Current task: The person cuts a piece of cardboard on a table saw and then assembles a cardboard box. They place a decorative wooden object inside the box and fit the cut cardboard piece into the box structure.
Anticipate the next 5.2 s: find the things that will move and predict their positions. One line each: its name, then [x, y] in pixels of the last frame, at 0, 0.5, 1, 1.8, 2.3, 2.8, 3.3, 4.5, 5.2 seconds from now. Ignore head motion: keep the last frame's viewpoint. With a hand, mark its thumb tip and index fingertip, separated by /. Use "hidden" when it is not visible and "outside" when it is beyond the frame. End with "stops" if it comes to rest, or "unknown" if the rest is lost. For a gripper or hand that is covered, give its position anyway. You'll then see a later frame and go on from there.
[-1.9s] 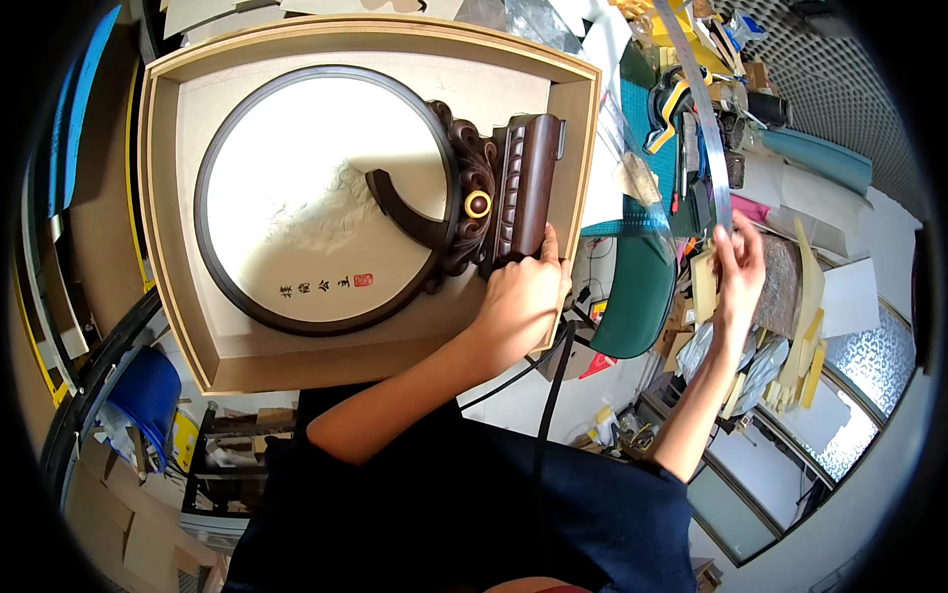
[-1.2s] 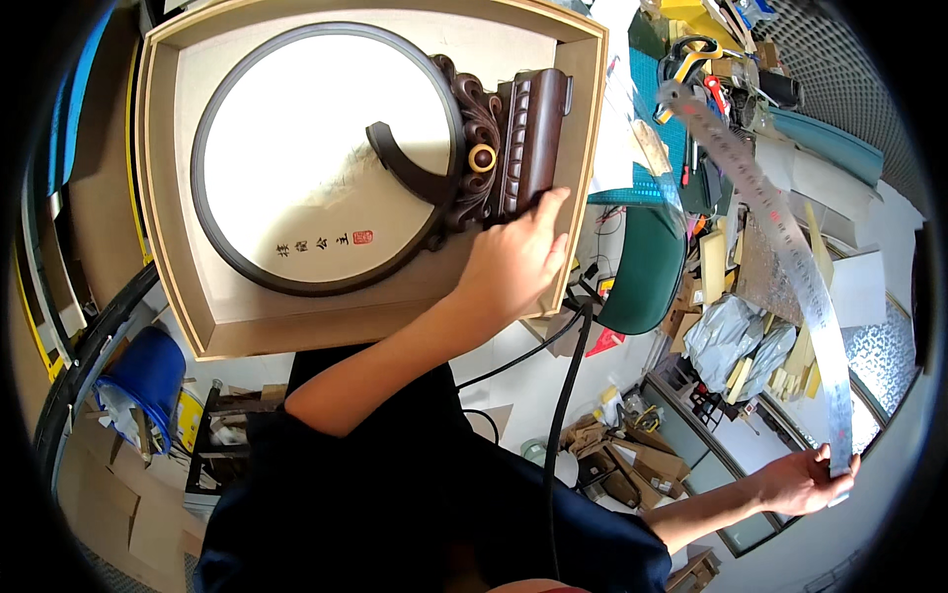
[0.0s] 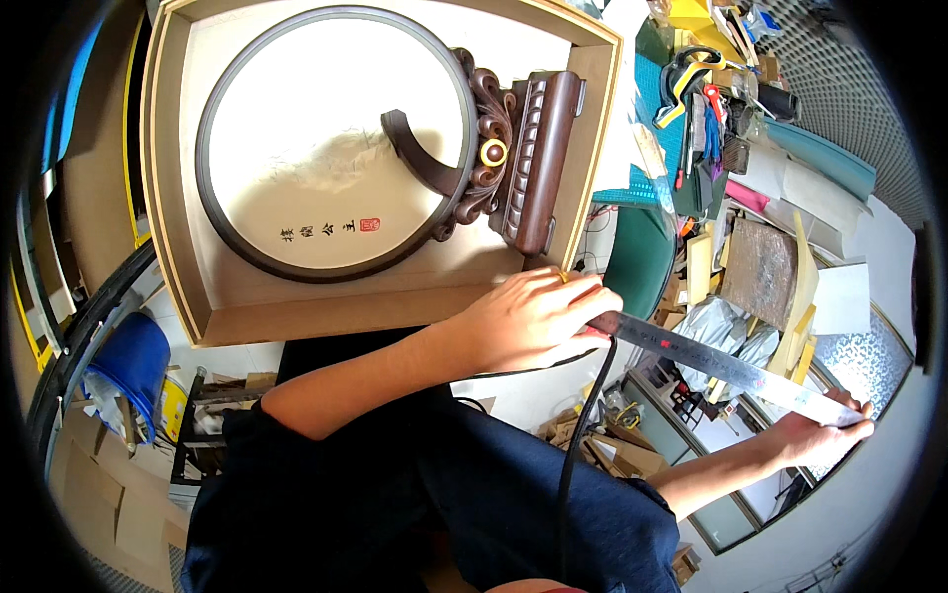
long steel ruler: [718, 365] [752, 254] [748, 254] [799, 233] [777, 184] [730, 136] [718, 138] [711, 138] [814, 248]
left hand: [595, 343]/[609, 310] [611, 328]/[612, 297] [660, 357]/[684, 311] [580, 306]/[620, 284] [546, 265]/[564, 208] [561, 260]/[578, 211] [554, 259]/[566, 202] [562, 254]/[571, 218] [543, 269]/[557, 197]
right hand: [871, 420]/[867, 395] [763, 308]/[807, 311] [734, 240]/[746, 231] [861, 360]/[863, 317] [864, 251]/[841, 203] [760, 129]/[730, 112] [700, 112]/[671, 99] [693, 115]/[675, 116] [859, 295]/[844, 269]

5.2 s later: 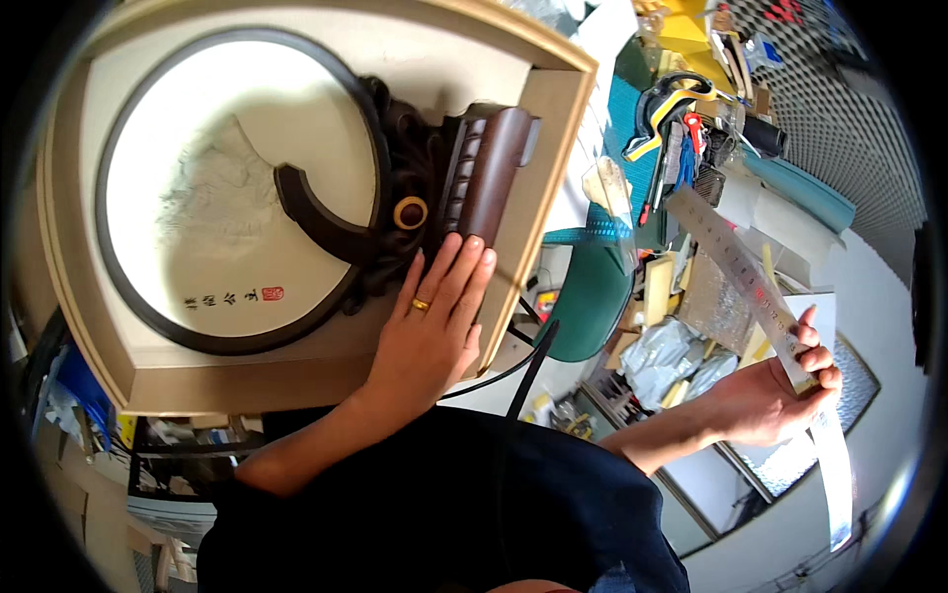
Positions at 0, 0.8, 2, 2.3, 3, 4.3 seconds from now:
left hand: [474, 329]/[492, 257] [394, 435]/[381, 428] [450, 422]/[447, 417] [451, 437]/[450, 431] [431, 461]/[431, 456] [340, 403]/[340, 400]
right hand: [828, 396]/[818, 370] [696, 136]/[713, 119] [300, 455]/[297, 445] [342, 468]/[338, 461] [384, 471]/[383, 462] [376, 413]/[375, 411]

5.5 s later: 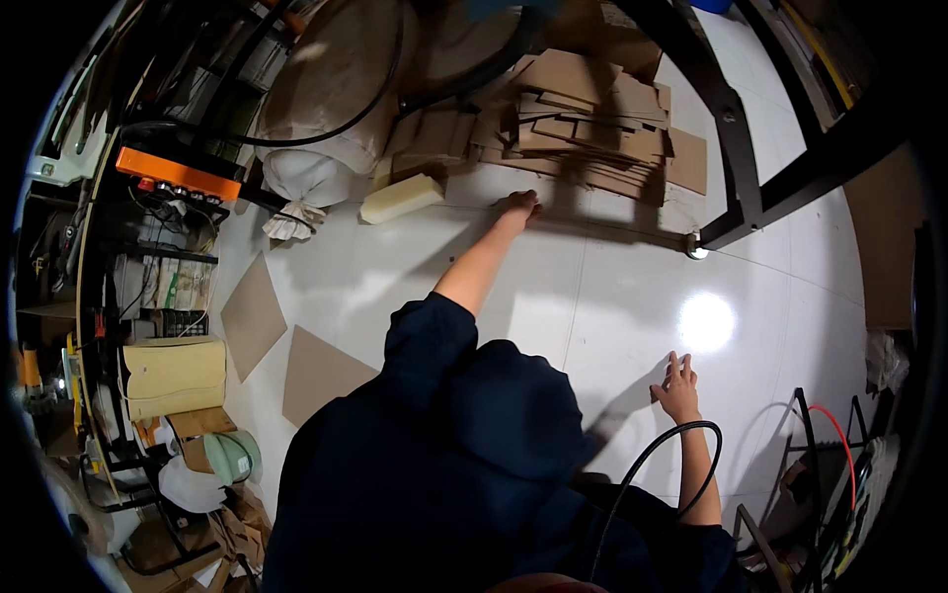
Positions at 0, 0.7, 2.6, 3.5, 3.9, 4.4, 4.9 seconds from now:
small square cardboard piece: hidden hidden [427, 137] [588, 243] [817, 483] hidden hidden
left hand: [527, 191]/[528, 198] [541, 184]/[522, 167] [454, 150]/[458, 143] [534, 254]/[543, 264] [758, 508]/[733, 524] unknown
right hand: [652, 391]/[673, 350] [639, 398]/[669, 351] [643, 400]/[672, 353] [658, 337]/[645, 340] [830, 546]/[803, 502] unknown

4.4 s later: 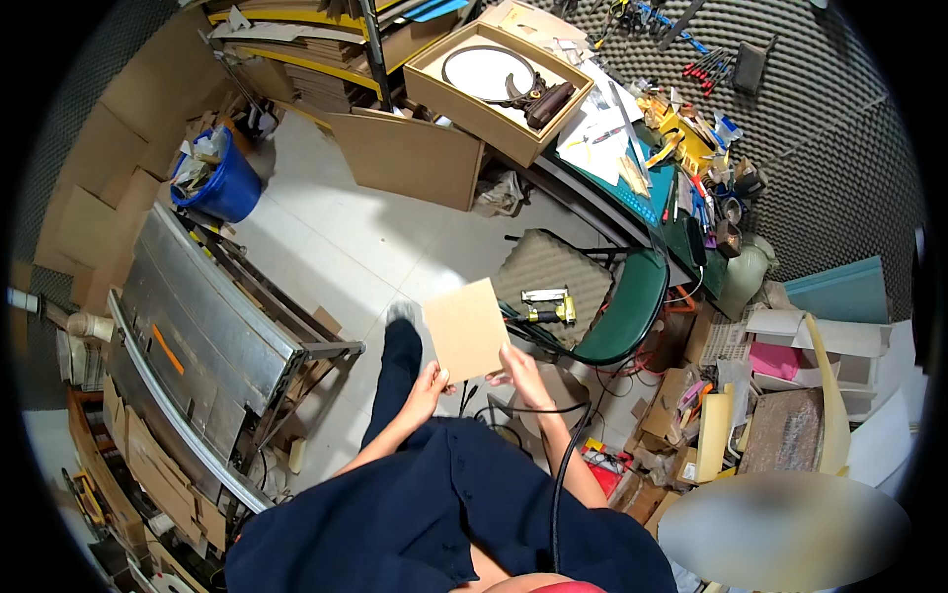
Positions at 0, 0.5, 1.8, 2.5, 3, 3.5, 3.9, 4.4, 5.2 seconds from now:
small square cardboard piece: [467, 331] [562, 182] [552, 132] [545, 143] stops
left hand: [445, 370]/[451, 372] [491, 188]/[494, 185] [533, 138]/[535, 122] [536, 148]/[535, 125] [533, 152]/[522, 140] [532, 154]/[520, 143] [533, 158]/[516, 147] [531, 159]/[516, 150] [531, 161]/[515, 159]
right hand: [502, 347]/[489, 350] [587, 184]/[587, 199] [554, 124]/[564, 132] [551, 149]/[554, 160] [539, 155]/[543, 168] [535, 150]/[546, 163] [539, 152]/[546, 163] stops

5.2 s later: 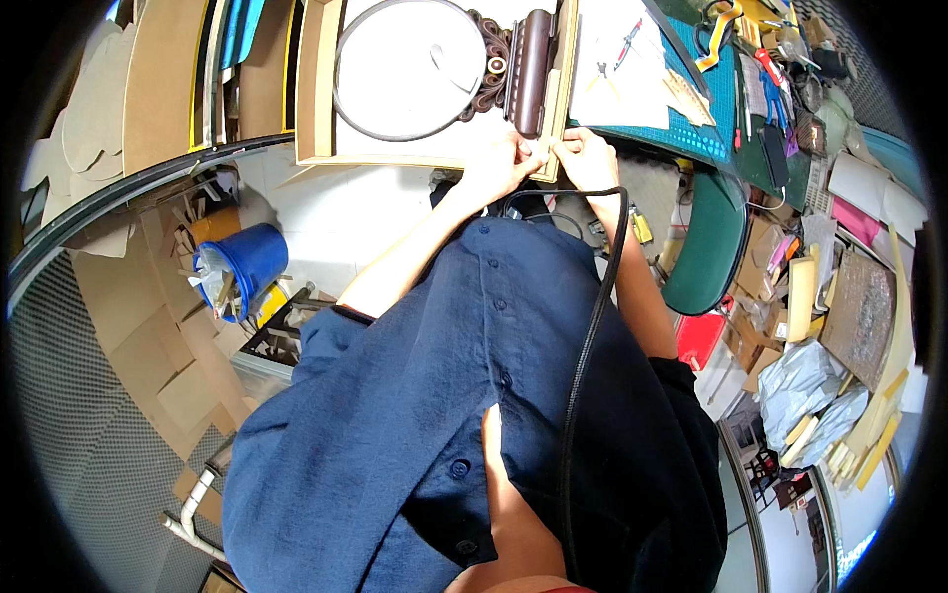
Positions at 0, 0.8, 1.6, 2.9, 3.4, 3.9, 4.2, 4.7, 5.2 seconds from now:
left hand: [544, 158]/[520, 154] [545, 158]/[538, 146] [543, 159]/[522, 163] [548, 169]/[525, 138] [531, 136]/[510, 119] [542, 90]/[514, 36] [537, 96]/[515, 40] [530, 104]/[511, 44] [535, 108]/[516, 48]
right hand: [554, 140]/[566, 137] [553, 141]/[566, 137] [553, 140]/[566, 136] [558, 145]/[567, 142] [551, 144]/[567, 142] [545, 145]/[564, 124] [544, 151]/[563, 127] [539, 163]/[562, 137] [545, 168]/[564, 142]

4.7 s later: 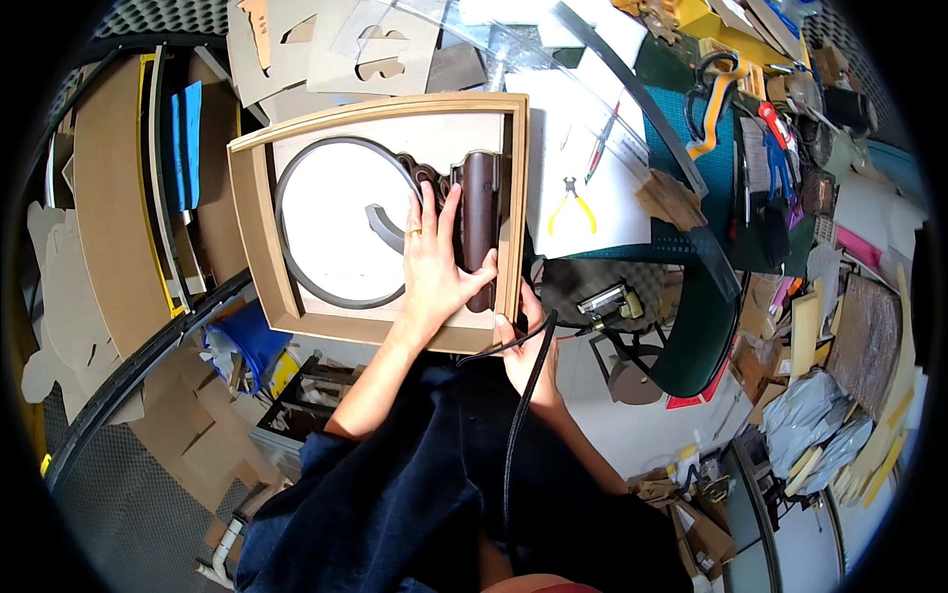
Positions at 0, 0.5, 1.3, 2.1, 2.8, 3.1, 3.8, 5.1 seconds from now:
left hand: [487, 254]/[456, 187] [492, 258]/[462, 190] [505, 195]/[462, 127] [504, 185]/[469, 127] [510, 174]/[466, 115] [512, 167]/[467, 110] [432, 299]/[421, 276] [483, 321]/[469, 288]
right hand: [501, 319]/[526, 281] [508, 322]/[529, 286] [508, 323]/[528, 286] [503, 315]/[535, 269] [513, 321]/[533, 267] [515, 310]/[536, 269] [515, 302]/[535, 271] [523, 298]/[539, 260]

